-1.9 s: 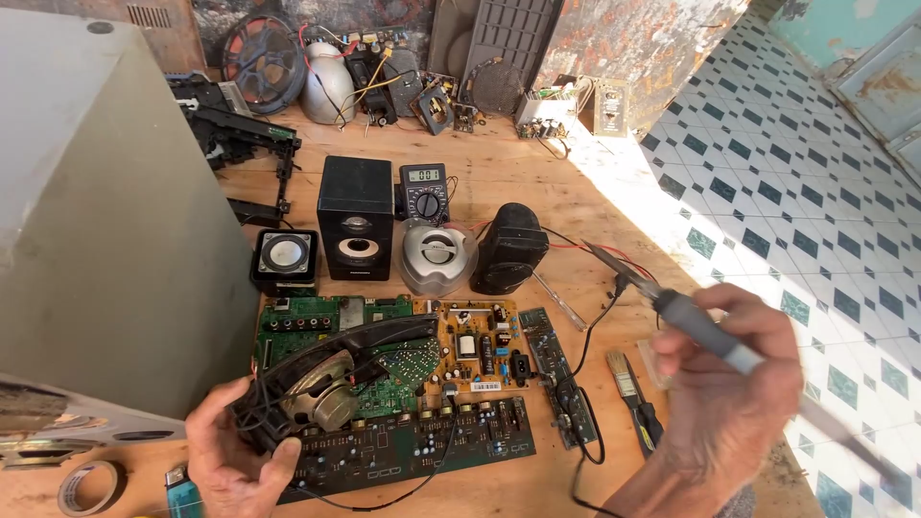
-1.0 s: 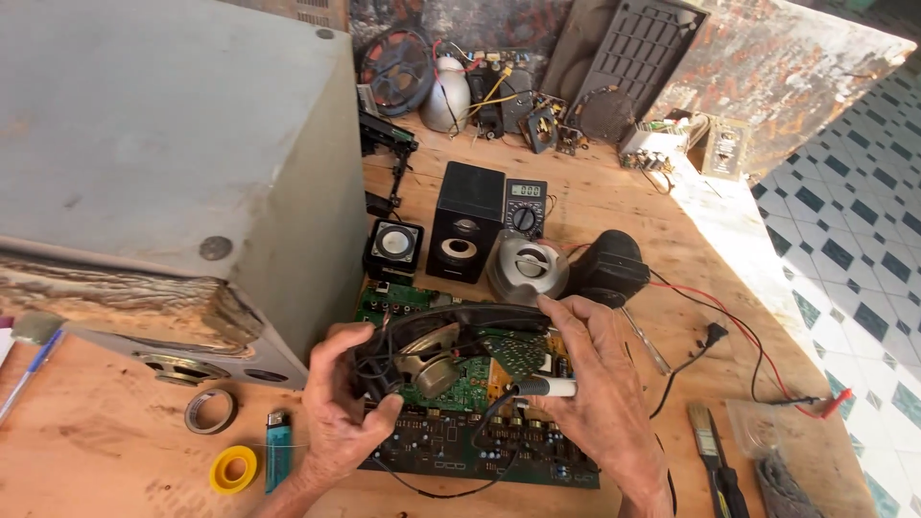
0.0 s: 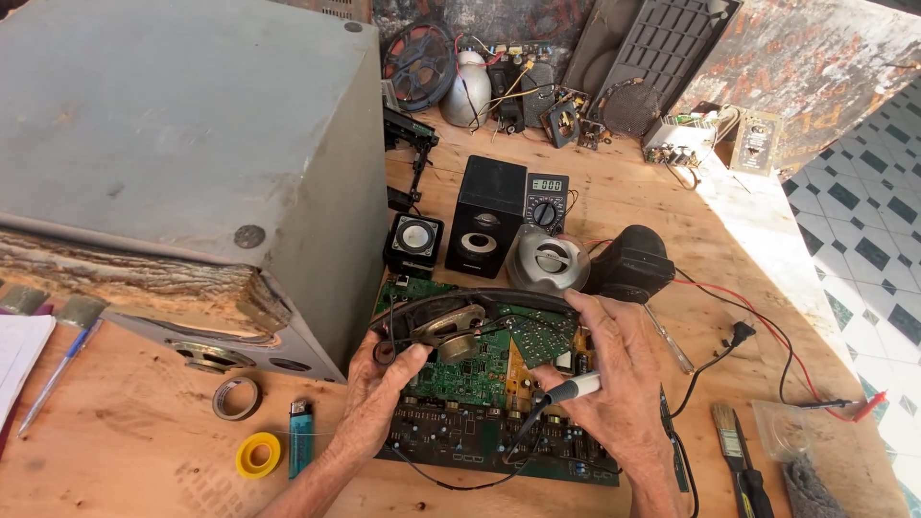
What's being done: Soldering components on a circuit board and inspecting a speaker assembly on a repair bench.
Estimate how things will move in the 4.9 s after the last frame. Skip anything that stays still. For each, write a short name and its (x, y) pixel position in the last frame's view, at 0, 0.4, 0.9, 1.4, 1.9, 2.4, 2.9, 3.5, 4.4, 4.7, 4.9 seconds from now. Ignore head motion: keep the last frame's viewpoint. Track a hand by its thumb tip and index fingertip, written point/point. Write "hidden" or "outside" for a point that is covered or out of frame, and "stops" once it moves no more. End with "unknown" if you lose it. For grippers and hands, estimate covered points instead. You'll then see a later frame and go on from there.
speaker driver in curved black frame: (458, 322) (458, 340) stops
gray and white corded soldering iron: (584, 384) (613, 383) (684, 396) (682, 370) (619, 362) (615, 361) (614, 360) (612, 363) (617, 364) stops
right hand: (536, 365)/(571, 297) (561, 374)/(582, 298) (745, 392)/(618, 356) (629, 366)/(620, 348) (570, 362)/(570, 345) (569, 360)/(567, 351) (570, 362)/(567, 349) (566, 363)/(567, 348) (570, 363)/(565, 349) stops

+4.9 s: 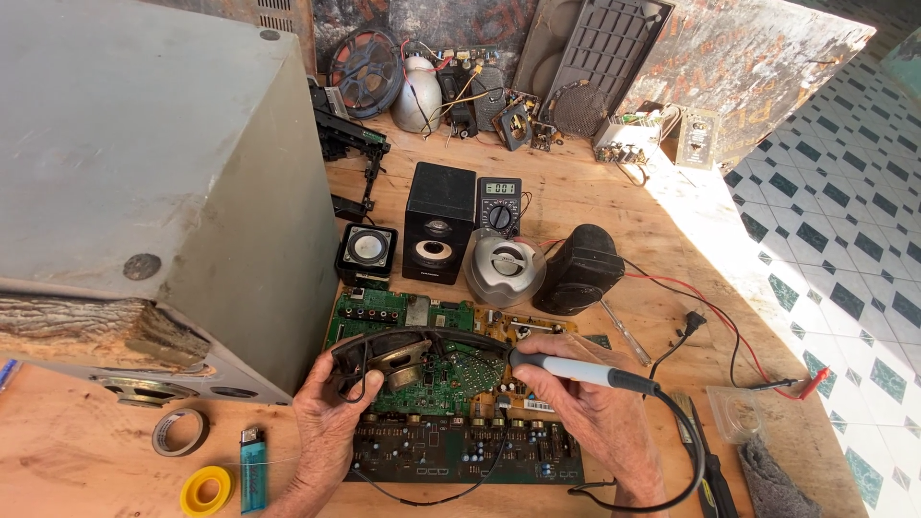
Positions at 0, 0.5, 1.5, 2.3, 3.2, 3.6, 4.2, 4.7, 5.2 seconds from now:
gray and white corded soldering iron: (567, 368) (566, 376) (576, 375) (570, 387) (567, 388) (568, 390) (569, 393) stops
right hand: (522, 372)/(519, 352) (523, 385)/(521, 367) (532, 380)/(533, 363) (525, 391)/(523, 374) (524, 397)/(525, 369) (525, 398)/(527, 370) (525, 402)/(525, 371) (524, 406)/(524, 381) (526, 409)/(525, 382)

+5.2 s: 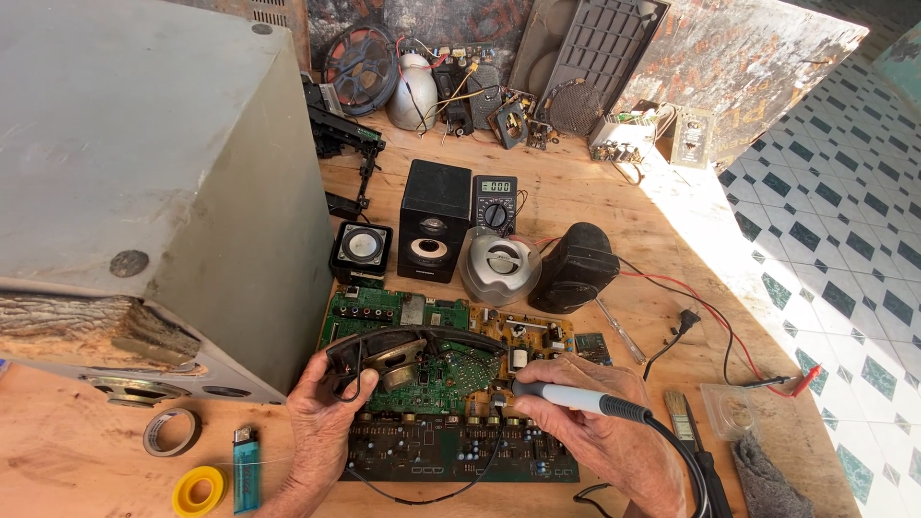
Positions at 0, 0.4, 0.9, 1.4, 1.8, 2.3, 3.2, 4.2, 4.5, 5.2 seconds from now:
gray and white corded soldering iron: (564, 396) (566, 396) (560, 392) (559, 390) (564, 389) (558, 390) (557, 393) (571, 401) (565, 395) (540, 392)
right hand: (520, 406)/(520, 379) (523, 403)/(518, 376) (516, 401)/(515, 374) (516, 400)/(514, 372) (517, 395)/(520, 370) (512, 401)/(510, 369) (508, 401)/(510, 373) (523, 411)/(515, 377) (516, 402)/(512, 372) (495, 396)/(489, 369)

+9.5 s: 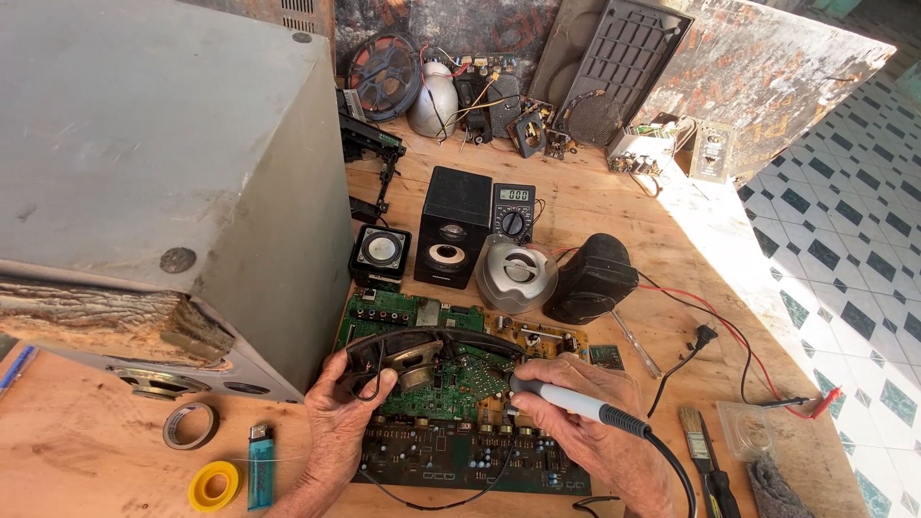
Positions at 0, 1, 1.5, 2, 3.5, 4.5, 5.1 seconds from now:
gray and white corded soldering iron: (563, 399) (566, 402) (565, 401) (568, 406) (575, 411) stops
right hand: (519, 399)/(520, 373) (520, 405)/(522, 376) (521, 406)/(519, 376) (521, 409)/(522, 383) (527, 411)/(525, 388) stops

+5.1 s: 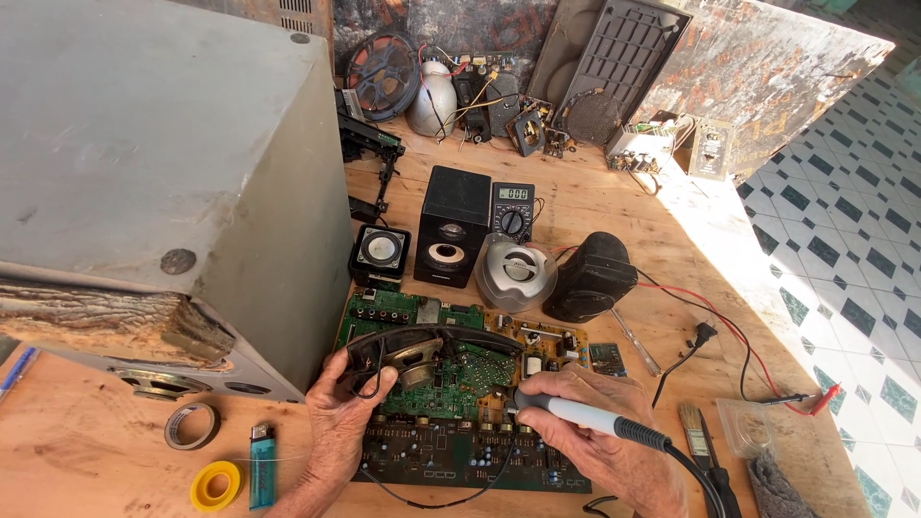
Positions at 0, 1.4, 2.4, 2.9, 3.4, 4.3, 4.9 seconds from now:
gray and white corded soldering iron: (574, 411) (566, 401) (855, 465) outside (803, 396) (707, 398) (742, 399)
left hand: (388, 372)/(376, 343) (387, 372)/(376, 344) (381, 383)/(364, 352) stops

